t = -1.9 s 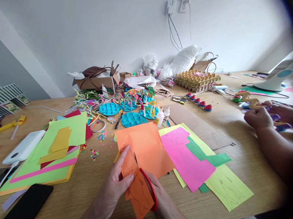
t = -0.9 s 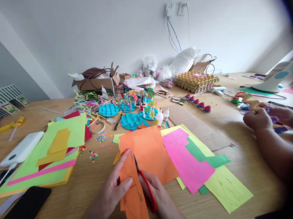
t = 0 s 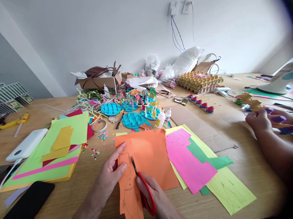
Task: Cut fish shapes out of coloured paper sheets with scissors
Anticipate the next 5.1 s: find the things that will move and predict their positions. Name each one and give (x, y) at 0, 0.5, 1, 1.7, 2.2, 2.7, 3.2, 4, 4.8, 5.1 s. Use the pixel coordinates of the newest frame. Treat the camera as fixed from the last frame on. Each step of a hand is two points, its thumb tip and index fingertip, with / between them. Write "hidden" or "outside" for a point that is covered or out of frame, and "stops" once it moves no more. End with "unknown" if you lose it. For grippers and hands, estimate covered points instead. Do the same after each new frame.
red-handled scissors: (142, 182) (142, 184) (142, 182) (141, 181) (141, 179) (141, 177) (143, 176) (148, 173) stops
large orange paper sheet: (147, 159) (149, 162) (148, 164) (149, 162) (151, 165) (152, 167) (153, 168) hidden (132, 178) (129, 183)
orange paper cutout with fish drawings: (129, 186) (129, 185) (129, 188) (129, 188) (130, 190) (131, 189) (130, 189) hidden (115, 168) (113, 172)
left hand: (127, 160)/(124, 144) (125, 159)/(121, 143) (127, 162)/(124, 146) (129, 167)/(125, 146) (129, 171)/(125, 146) (132, 174)/(124, 146) (132, 175)/(123, 144) unknown
right hand: (136, 176)/(128, 185) (135, 176)/(125, 185) (135, 176)/(127, 178) (136, 175)/(124, 182) (136, 173)/(125, 185) (137, 173)/(131, 190) (137, 170)/(137, 188) (140, 168)/(145, 185) (141, 168)/(149, 185) (141, 170)/(145, 186)

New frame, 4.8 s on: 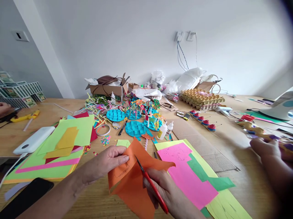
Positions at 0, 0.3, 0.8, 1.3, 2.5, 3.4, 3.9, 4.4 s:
red-handled scissors: (149, 181) (149, 183) (149, 183) (148, 183) (152, 149) (212, 166) (149, 171) (152, 165)
large orange paper sheet: (136, 181) (133, 185) (133, 188) (136, 186) (132, 181) (188, 194) (184, 185) (184, 185)
orange paper cutout with fish drawings: (120, 172) (118, 175) (117, 177) (119, 186) (101, 195) (118, 174) (125, 166) (121, 163)
left hand: (132, 158)/(139, 160) (132, 163)/(134, 168) (133, 167)/(131, 173) (135, 174)/(132, 180) (109, 176)/(111, 178) (117, 159)/(118, 159) (113, 151)/(117, 148) (128, 168)/(130, 162)
right hand: (143, 175)/(149, 194) (142, 177)/(145, 194) (143, 179)/(149, 194) (143, 179)/(148, 194) (152, 156)/(151, 154) (201, 169)/(206, 173) (141, 180)/(145, 176) (140, 169)/(144, 171)

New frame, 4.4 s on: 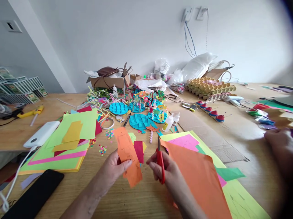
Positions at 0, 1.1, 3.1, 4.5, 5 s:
red-handled scissors: (160, 158) (156, 184) (150, 187) (152, 177) (151, 168)
orange paper cutout with fish drawings: (128, 156) (128, 159) (130, 170) (129, 177) (135, 172)
left hand: (135, 161)/(136, 155) (132, 163)/(137, 157) (136, 176)/(142, 170) (134, 176)/(134, 176) (132, 169)/(130, 154)
right hand: (147, 162)/(151, 164) (150, 183)/(158, 194) (146, 184)/(155, 196) (146, 172)/(151, 184) (150, 177)/(145, 171)

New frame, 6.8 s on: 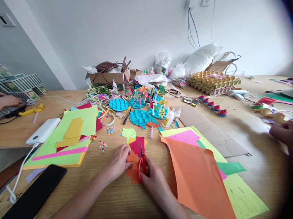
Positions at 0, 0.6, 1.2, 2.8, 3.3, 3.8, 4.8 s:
red-handled scissors: (141, 163) (143, 163) (147, 165) hidden hidden (187, 158) (200, 166)
large orange paper sheet: (196, 175) (196, 175) (196, 175) (156, 166) (63, 117) (68, 128) (71, 128)
orange paper cutout with fish drawings: (133, 168) (133, 169) (133, 167) hidden (138, 154) stops
left hand: (130, 163)/(131, 156) (128, 160)/(130, 156) (130, 156)/(136, 146) (135, 160)/(142, 147) (53, 121)/(57, 110) (58, 125)/(61, 123) (171, 138)/(170, 134)
right hand: (140, 172)/(138, 166) (137, 171)/(137, 159) (140, 172)/(140, 163) unknown

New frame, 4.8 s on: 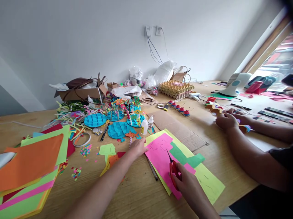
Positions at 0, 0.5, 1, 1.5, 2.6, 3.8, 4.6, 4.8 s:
red-handled scissors: (173, 167) (179, 161) (145, 159) (125, 164) (132, 145) (126, 164) (115, 189) (115, 189)
pink paper sheet with fish drawings: (165, 161) (159, 165) (123, 178) (106, 186) (99, 170) (83, 168) (70, 171) (69, 173)
left hand: (149, 145)/(148, 141) (142, 150)/(139, 150) (104, 167)/(101, 169) (83, 179)/(80, 182) (96, 178)/(99, 166) (98, 164)/(84, 155) (93, 157)/(80, 149) (93, 159)/(78, 150)
right hand: (172, 172)/(171, 172) (171, 162)/(172, 161) (138, 167)/(140, 163) (114, 175)/(120, 171) (122, 150)/(125, 148) (113, 170)/(117, 165) (108, 190)/(111, 204) (108, 187)/(110, 201)

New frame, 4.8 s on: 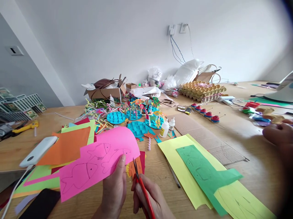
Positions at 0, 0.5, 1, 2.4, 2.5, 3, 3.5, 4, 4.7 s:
red-handled scissors: (141, 185) (139, 183) (140, 181) (143, 182) (143, 183) (145, 186) (147, 191) (148, 194) (150, 192)
pink paper sheet with fish drawings: (103, 161) (104, 157) (106, 161) (111, 158) (112, 156) (114, 159) (116, 158) (121, 160) (122, 159)
left hand: (122, 152)/(108, 142) (120, 153)/(107, 144) (123, 155)/(112, 147) (127, 160)/(119, 149) (127, 160)/(120, 148) (127, 163)/(123, 150) (128, 167)/(126, 154) (130, 171)/(129, 158) (131, 170)/(129, 159)
right hand: (136, 181)/(136, 196) (133, 180)/(137, 197) (134, 175)/(137, 193) (138, 177)/(139, 194) (138, 178)/(139, 194) (140, 179)/(140, 196) (140, 188)/(146, 204) (143, 188)/(148, 206) (144, 187)/(148, 207)

